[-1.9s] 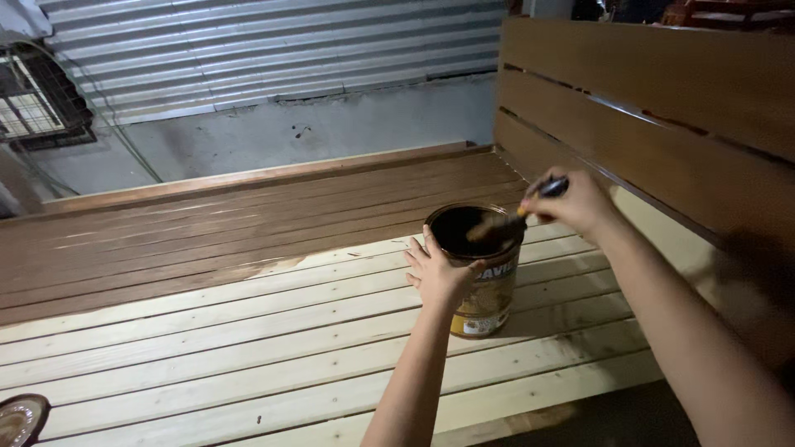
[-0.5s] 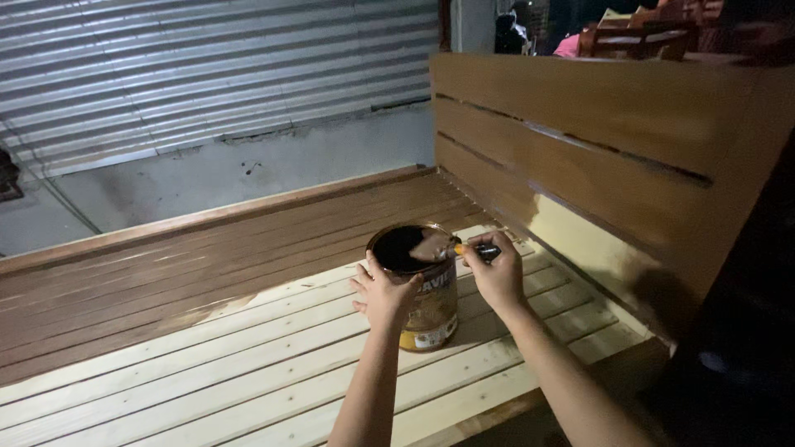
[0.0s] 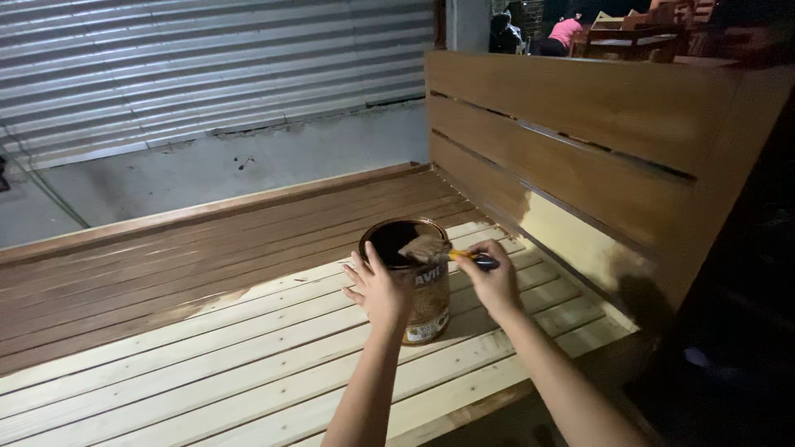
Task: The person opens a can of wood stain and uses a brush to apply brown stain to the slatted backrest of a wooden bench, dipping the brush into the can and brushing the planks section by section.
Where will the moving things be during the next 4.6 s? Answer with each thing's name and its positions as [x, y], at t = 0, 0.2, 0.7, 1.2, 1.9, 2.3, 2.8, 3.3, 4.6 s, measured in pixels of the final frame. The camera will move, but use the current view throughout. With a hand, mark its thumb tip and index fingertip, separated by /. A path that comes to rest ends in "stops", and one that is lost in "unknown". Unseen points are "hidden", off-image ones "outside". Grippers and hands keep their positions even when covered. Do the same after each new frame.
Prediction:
paintbrush with yellow and black handle: [448, 253] [517, 248] [619, 293] [591, 265] [633, 295] [562, 244] [519, 218] [571, 246] [627, 300]
left hand: [415, 269]/[364, 240] [432, 287]/[394, 246] [504, 302]/[483, 263] [499, 304]/[481, 265] [520, 320]/[504, 277] [502, 294]/[485, 255] [493, 286]/[482, 245] [499, 306]/[486, 264] [437, 324]/[427, 288]
right hand: [457, 256]/[469, 254] [522, 265]/[532, 257] [622, 329]/[622, 313] [588, 302]/[591, 295] [635, 347]/[634, 332] [562, 281]/[562, 274] [513, 240]/[516, 240] [568, 283]/[569, 280] [616, 349]/[610, 336]

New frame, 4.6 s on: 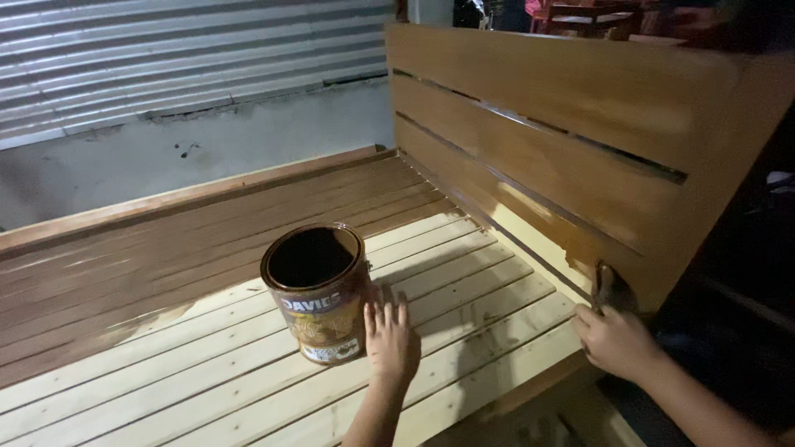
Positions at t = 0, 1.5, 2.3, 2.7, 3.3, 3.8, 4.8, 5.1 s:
paintbrush with yellow and black handle: [600, 293] [615, 313] [634, 344] [617, 334] [591, 312] [569, 293] [525, 251] [530, 249]
left hand: [409, 330]/[397, 292] [448, 340]/[442, 301] [460, 338]/[454, 300] [458, 340]/[454, 299] [455, 329]/[448, 289] [454, 309]/[440, 274] [475, 291]/[460, 253] [449, 275]/[431, 238]
right hand: [590, 344]/[584, 330] [613, 349]/[605, 334] [634, 380]/[624, 365] [618, 372]/[608, 356] [596, 355]/[587, 344] [569, 335]/[562, 326] [524, 285]/[515, 276] [533, 283]/[520, 279]

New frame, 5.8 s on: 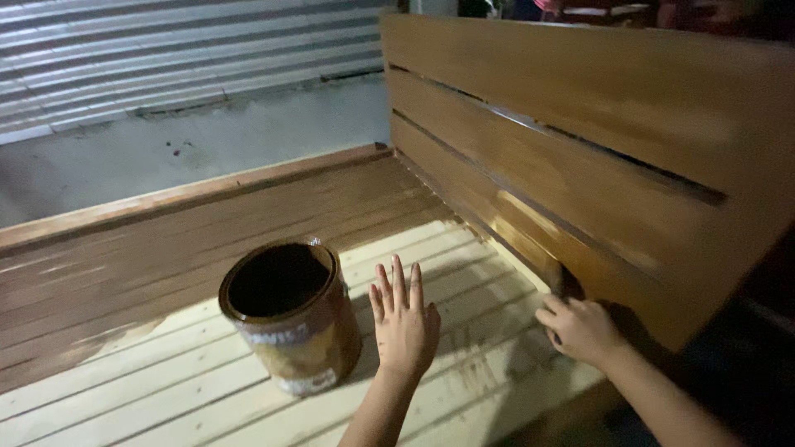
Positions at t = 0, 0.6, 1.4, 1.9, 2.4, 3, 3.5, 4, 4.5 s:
paintbrush with yellow and black handle: [555, 286] [644, 308] [634, 272] [620, 280] [599, 276] [568, 286] [555, 283] [592, 287] [502, 220]
left hand: [432, 307]/[412, 265] [439, 325]/[418, 275] [435, 306]/[421, 257] [443, 316]/[431, 268] [442, 311]/[430, 266] [446, 316]/[434, 271] [441, 310]/[425, 264] [444, 305]/[431, 262] [424, 291]/[411, 251]
right hand: [555, 328]/[543, 315] [643, 314]/[656, 314] [617, 269]/[636, 272] [611, 291]/[627, 294] [590, 286]/[600, 292] [563, 295]/[575, 297] [551, 293]/[566, 297] [590, 297]/[601, 299] [497, 231]/[506, 230]

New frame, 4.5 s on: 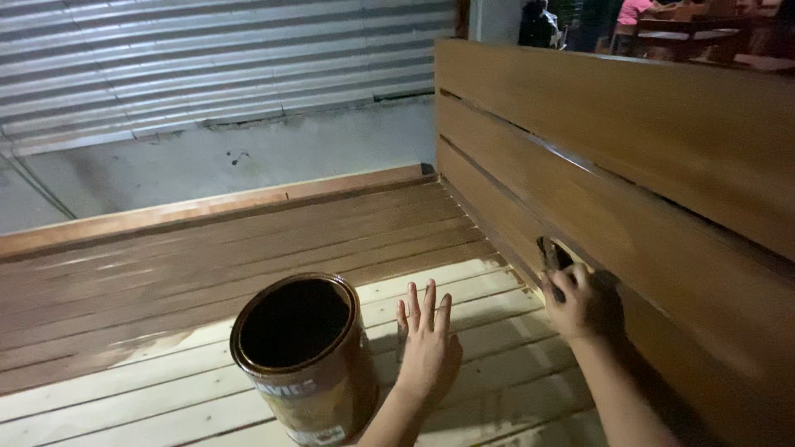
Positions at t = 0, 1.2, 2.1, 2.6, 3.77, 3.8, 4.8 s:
paintbrush with yellow and black handle: [550, 267] [581, 325] [741, 421] [576, 277] [615, 309] [606, 305] [542, 264]
left hand: [453, 340]/[444, 295] [481, 371]/[472, 316] [525, 393]/[520, 334] [481, 347]/[470, 298] [485, 376]/[476, 324] [483, 375]/[474, 323] [454, 356]/[441, 311]
right hand: [544, 279]/[555, 280] [611, 347]/[605, 345] [759, 446]/[753, 436] [576, 284]/[576, 292] [614, 322]/[616, 325] [609, 319]/[612, 322] [550, 274]/[546, 281]

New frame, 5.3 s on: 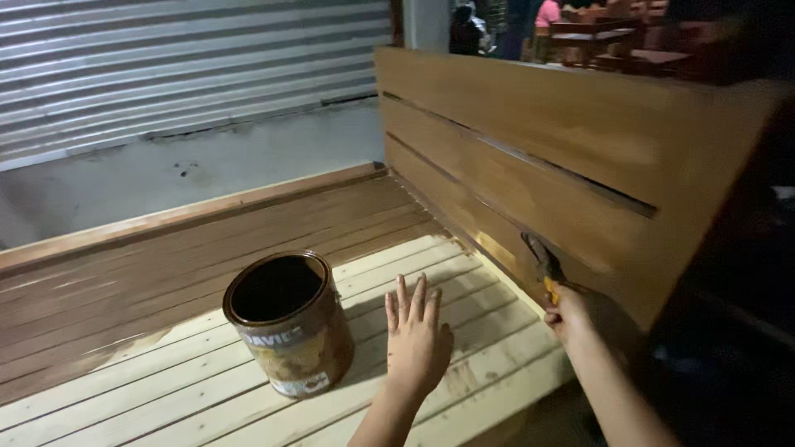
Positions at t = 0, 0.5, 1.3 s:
paintbrush with yellow and black handle: [547, 274] [649, 349] [493, 262]
left hand: [445, 331]/[435, 289] [478, 364]/[473, 314] [436, 300]/[425, 266]
right hand: [555, 282]/[550, 285] [661, 360]/[652, 359] [500, 271]/[498, 281]

